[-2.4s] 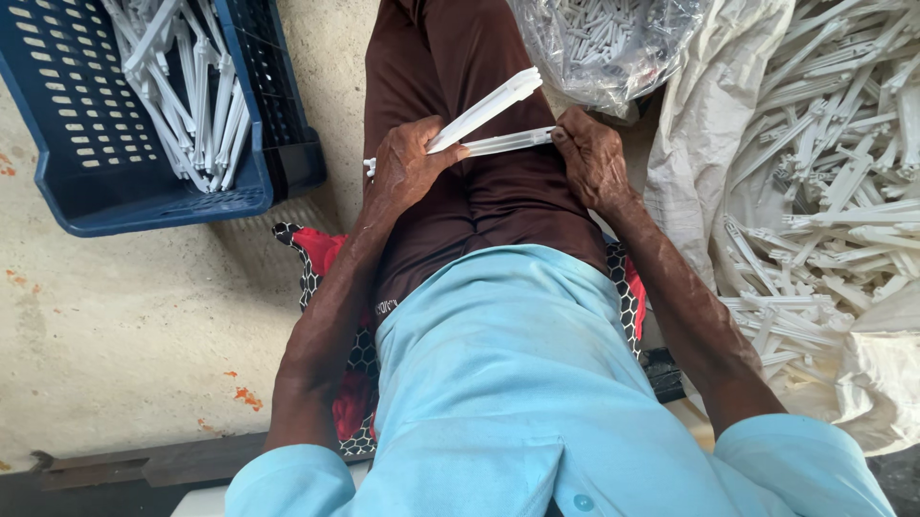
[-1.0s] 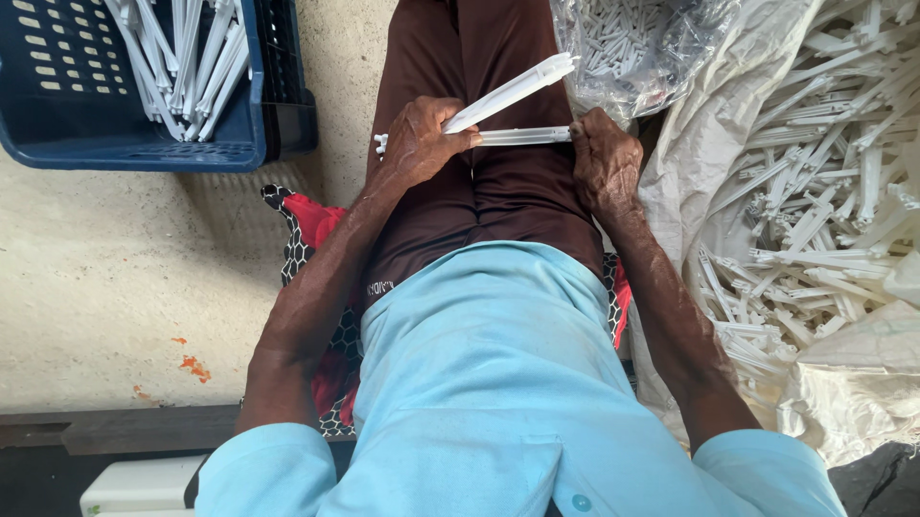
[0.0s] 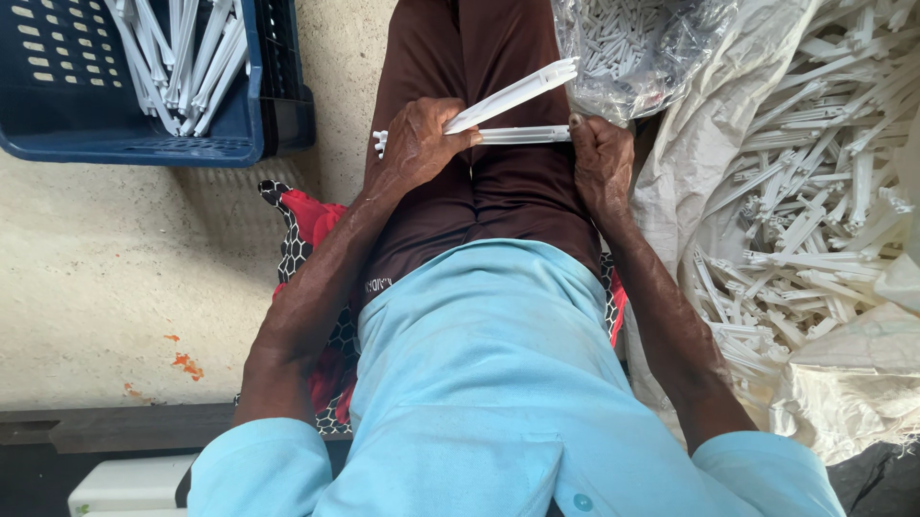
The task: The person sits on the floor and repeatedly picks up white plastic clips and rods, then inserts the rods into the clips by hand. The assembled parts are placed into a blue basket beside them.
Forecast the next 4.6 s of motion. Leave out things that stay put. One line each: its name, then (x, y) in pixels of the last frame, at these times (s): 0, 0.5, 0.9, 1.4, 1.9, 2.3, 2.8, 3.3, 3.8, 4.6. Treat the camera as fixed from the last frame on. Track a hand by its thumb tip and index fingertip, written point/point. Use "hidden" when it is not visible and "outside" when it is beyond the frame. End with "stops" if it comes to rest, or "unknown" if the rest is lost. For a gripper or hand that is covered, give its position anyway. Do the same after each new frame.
long white plastic clip with forked end: (487, 136) (301, 11) (283, 0) (504, 149) (506, 140) stops
long white plastic clip: (510, 96) outside hidden hidden hidden hidden hidden hidden hidden hidden
small white plastic rod: hidden (627, 188) (639, 173) (637, 146) (597, 146) (593, 146) (608, 140) (596, 141) (583, 144) (587, 139)
left hand: (480, 136)/(465, 134) (280, 36)/(260, 36) (294, 23)/outside (502, 136)/(485, 146) (502, 138)/(475, 139) stops
right hand: (576, 119)/(581, 154) (645, 176)/(647, 168) (653, 163)/(658, 159) (650, 143)/(644, 137) (601, 148)/(608, 140) (588, 152)/(602, 148) (620, 136)/(627, 130) (603, 142)/(609, 133) (597, 129)/(595, 161) (602, 134)/(600, 146)

